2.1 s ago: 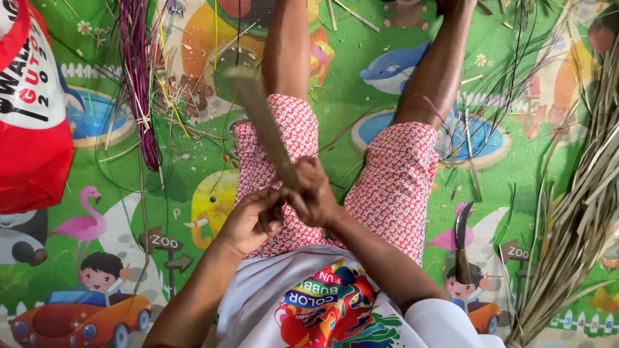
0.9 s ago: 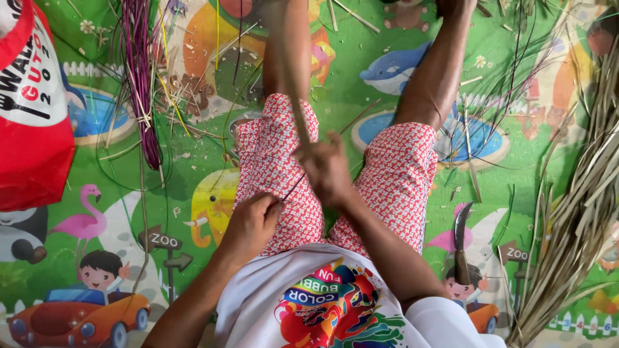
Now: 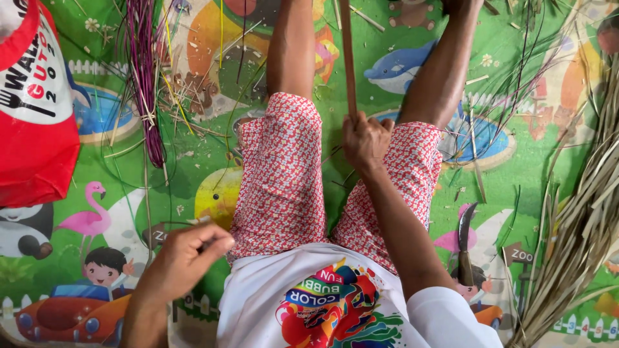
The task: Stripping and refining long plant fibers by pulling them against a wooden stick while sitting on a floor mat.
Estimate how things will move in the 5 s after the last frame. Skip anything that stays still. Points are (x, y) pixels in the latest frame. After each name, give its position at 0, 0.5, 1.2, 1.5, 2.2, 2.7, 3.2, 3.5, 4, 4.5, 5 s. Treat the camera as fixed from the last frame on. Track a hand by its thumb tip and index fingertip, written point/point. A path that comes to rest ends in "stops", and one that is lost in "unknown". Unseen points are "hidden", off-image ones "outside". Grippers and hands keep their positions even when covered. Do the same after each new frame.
flat wooden stick: (347, 56) (300, 87) (382, 61) (378, 61) (302, 68) (355, 62) (260, 106) (366, 61) (274, 101) (269, 111) (332, 66)
thin purple fiber strand: (290, 201) (303, 173) (335, 178) (318, 162) (306, 188) (312, 179) (289, 201) (308, 201) (294, 184) (296, 191) (301, 198)
left hand: (228, 243)/(230, 244) (299, 180)/(306, 182) (290, 231)/(292, 233) (271, 218)/(275, 220) (287, 216)/(291, 225) (270, 211)/(275, 214) (285, 211)/(286, 212) (279, 235)/(282, 232) (291, 199)/(293, 196) (295, 204)/(294, 205) (258, 254)/(264, 250)
right hand: (347, 115)/(350, 127) (303, 148)/(313, 157) (372, 113)/(378, 124) (363, 117)/(362, 126) (313, 136)/(319, 142) (350, 120)/(350, 126) (293, 165)/(296, 161) (359, 113)/(364, 112) (299, 170)/(297, 168) (294, 179)/(304, 180) (333, 122)/(336, 137)

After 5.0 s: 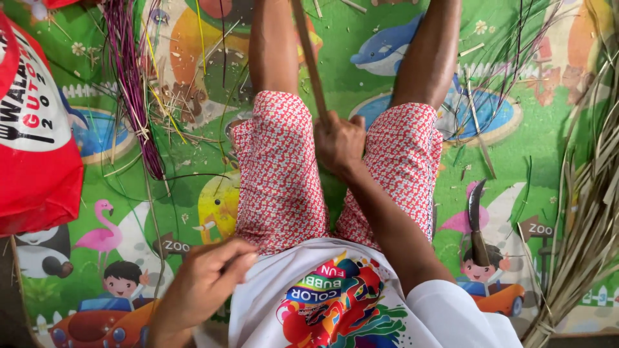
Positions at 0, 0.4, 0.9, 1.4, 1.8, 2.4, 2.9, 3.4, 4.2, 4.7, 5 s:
flat wooden stick: (309, 60) (291, 63) (281, 83) (354, 52) (266, 103) (292, 62) (262, 106) (287, 80) (235, 123) (298, 59) (336, 57)
thin purple fiber strand: (290, 198) (287, 171) (300, 172) (325, 177) (292, 189) (301, 195) (281, 187) (299, 187) (279, 192) (292, 194) (308, 157)
left hand: (248, 260)/(255, 255) (220, 177)/(200, 155) (300, 175)/(301, 180) (286, 241)/(286, 243) (282, 205)/(285, 208) (283, 245)/(283, 251) (271, 210)/(274, 213) (280, 211)/(282, 212) (283, 204)/(285, 206) (258, 249)/(256, 256) (195, 215)/(186, 200)
right hand: (318, 117)/(324, 132) (312, 128)/(320, 131) (298, 142)/(310, 146) (353, 101)/(360, 107) (293, 160)/(295, 165) (314, 127)/(321, 131) (290, 165)/(293, 166) (300, 142)/(310, 147) (276, 186)/(282, 180) (319, 129)/(325, 133) (342, 115)/(349, 121)

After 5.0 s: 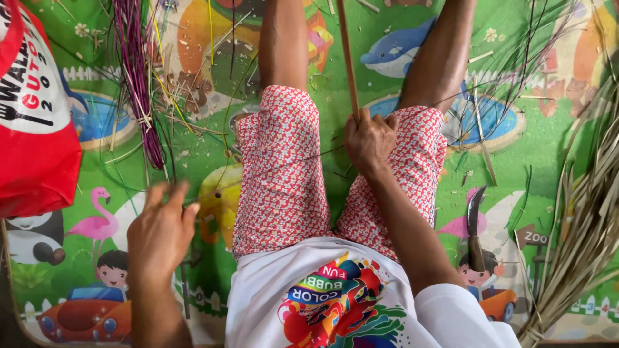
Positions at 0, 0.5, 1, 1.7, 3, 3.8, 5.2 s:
flat wooden stick: (348, 56) (305, 78) (373, 49) (290, 91) (306, 81) (393, 49) (349, 102)
thin purple fiber strand: (314, 156) (317, 164) (335, 177) (295, 186) (303, 182) (306, 192) (314, 127)
left hand: (200, 208)/(192, 192) (314, 169)/(318, 170) (306, 223)/(305, 226) (276, 193)/(283, 192) (304, 199)/(301, 200) (160, 251)/(163, 239) (242, 170)/(252, 162)
right hand: (351, 115)/(358, 121) (320, 135)/(328, 141) (371, 100)/(379, 107) (312, 163)/(304, 155) (310, 158)/(309, 170) (383, 100)/(386, 105) (421, 143)/(406, 161)

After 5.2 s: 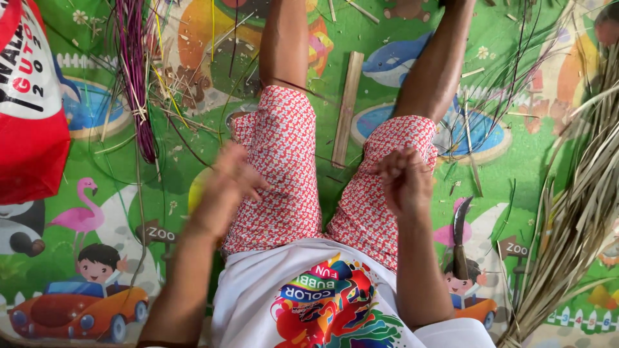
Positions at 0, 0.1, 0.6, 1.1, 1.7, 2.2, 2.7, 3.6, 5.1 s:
thin purple fiber strand: (314, 130) (314, 166) (332, 202) (251, 150) (279, 183) (283, 176) (280, 174) (289, 181) (491, 106)
left hand: (242, 169)/(252, 162) (309, 215)/(317, 203) (343, 222)/(344, 221) (315, 171)/(318, 173) (214, 107)/(216, 108) (181, 101)/(185, 103) (163, 100)/(168, 103) (146, 102)/(150, 106) (103, 182)/(108, 182)
right hand: (417, 152)/(402, 168) (385, 161)/(373, 178) (369, 174)/(360, 189) (334, 197)/(336, 207) (389, 255)/(381, 257) (458, 249)/(454, 255) (458, 245)/(455, 243) (448, 246)/(446, 249) (458, 141)/(458, 142)

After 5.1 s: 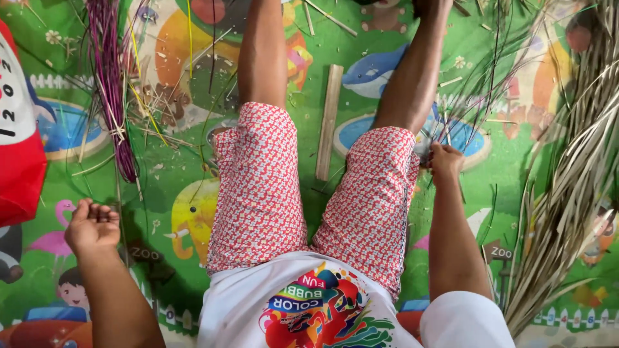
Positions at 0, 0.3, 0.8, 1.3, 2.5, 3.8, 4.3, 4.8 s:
flat wooden stick: (329, 122) (329, 122) (329, 116) (343, 111) (282, 92) (365, 104) (465, 101) (570, 191)
thin purple fiber strand: (464, 111) (453, 81) (453, 81) (453, 81) (453, 81) hidden hidden hidden
tied bundle of purple fibers: (110, 82) (110, 82) (98, 101) (78, 89) (160, 80) (89, 82) stops
thin purple fiber strand: hidden hidden hidden hidden (244, 150) (307, 87) (315, 175) (350, 153)
left hand: (80, 200)/(85, 200) (113, 199)/(106, 195) (132, 168)/(118, 168) (121, 142)/(128, 147) (212, 112)/(219, 114) (321, 195)/(330, 183) (266, 155)/(266, 156) (126, 108)/(123, 108)
right hand: (438, 144)/(438, 146) (424, 128)/(448, 127) (313, 155)/(334, 138) (322, 141)/(323, 142) (265, 159)/(266, 153) (335, 183)/(335, 196) (392, 184)/(397, 187) (543, 199)/(540, 201)

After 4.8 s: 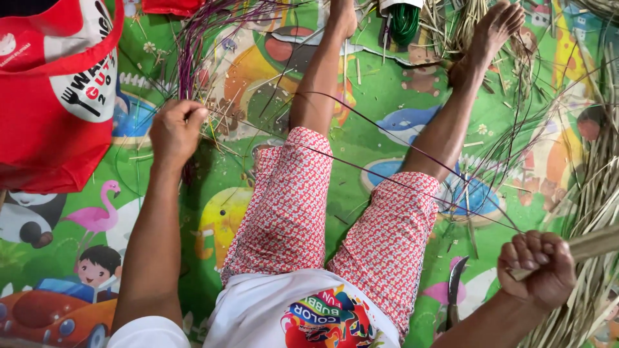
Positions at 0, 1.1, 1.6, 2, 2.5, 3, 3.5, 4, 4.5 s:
flat wooden stick: (585, 246) (421, 148) (542, 209) (598, 257) (505, 149) (370, 127) (332, 127) (448, 104) (306, 127)
thin purple fiber strand: (387, 179) (340, 149) (385, 191) (397, 181) (353, 168) (344, 191) (333, 194) (358, 196) (322, 199)
left hand: (203, 111)/(200, 111) (357, 212)/(360, 221) (302, 176)/(304, 181) (242, 147)/(239, 151) (317, 186)/(317, 187) (344, 199)/(335, 203) (334, 201)/(329, 211) (304, 218)/(297, 232) (326, 202)/(317, 210)
right hand: (560, 249)/(557, 250) (361, 209)/(362, 204) (504, 212)/(514, 199) (618, 251)/(617, 230) (422, 178)/(408, 179) (349, 178)/(344, 183) (327, 180)/(340, 192) (417, 150)/(420, 168) (314, 181)/(325, 190)

